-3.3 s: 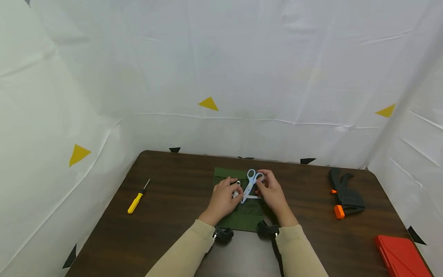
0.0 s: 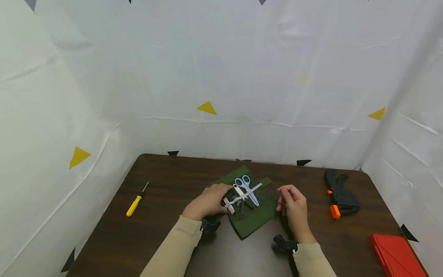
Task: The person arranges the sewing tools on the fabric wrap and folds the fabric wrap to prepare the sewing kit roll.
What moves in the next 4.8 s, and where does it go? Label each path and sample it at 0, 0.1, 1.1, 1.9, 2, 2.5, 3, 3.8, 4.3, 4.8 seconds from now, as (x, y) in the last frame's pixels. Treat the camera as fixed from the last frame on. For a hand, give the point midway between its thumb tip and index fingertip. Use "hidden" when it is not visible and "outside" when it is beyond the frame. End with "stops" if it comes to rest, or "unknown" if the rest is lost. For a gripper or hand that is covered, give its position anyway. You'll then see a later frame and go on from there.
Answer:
green fabric sewing kit wrap: hidden (245, 200) (243, 191) (243, 189) (244, 189) (244, 186) (244, 187) (247, 192) (248, 196) (248, 196)

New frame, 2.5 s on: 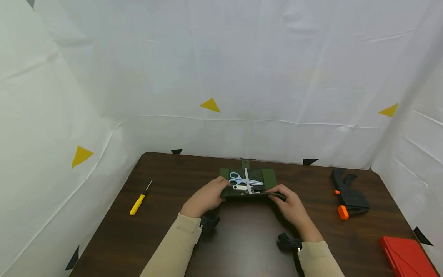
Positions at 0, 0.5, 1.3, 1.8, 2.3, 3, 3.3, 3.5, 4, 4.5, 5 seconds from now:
green fabric sewing kit wrap: (248, 185) (249, 186) (251, 191) (252, 195) (253, 196) (253, 198) (253, 197) (254, 198) (258, 203) (259, 208) (259, 209)
left hand: (229, 191) (229, 193) (229, 187) (230, 189) (229, 186) (249, 196) (249, 197) (250, 197) (254, 202) (260, 206) (260, 206)
right hand: (266, 193) (269, 191) (273, 189) (274, 190) (270, 191) (273, 190) (271, 191) (271, 190) (277, 178) (268, 182) (261, 189)

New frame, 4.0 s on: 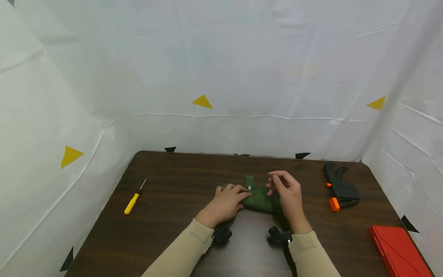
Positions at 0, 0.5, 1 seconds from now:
right hand: (270, 173) (261, 177) (254, 185)

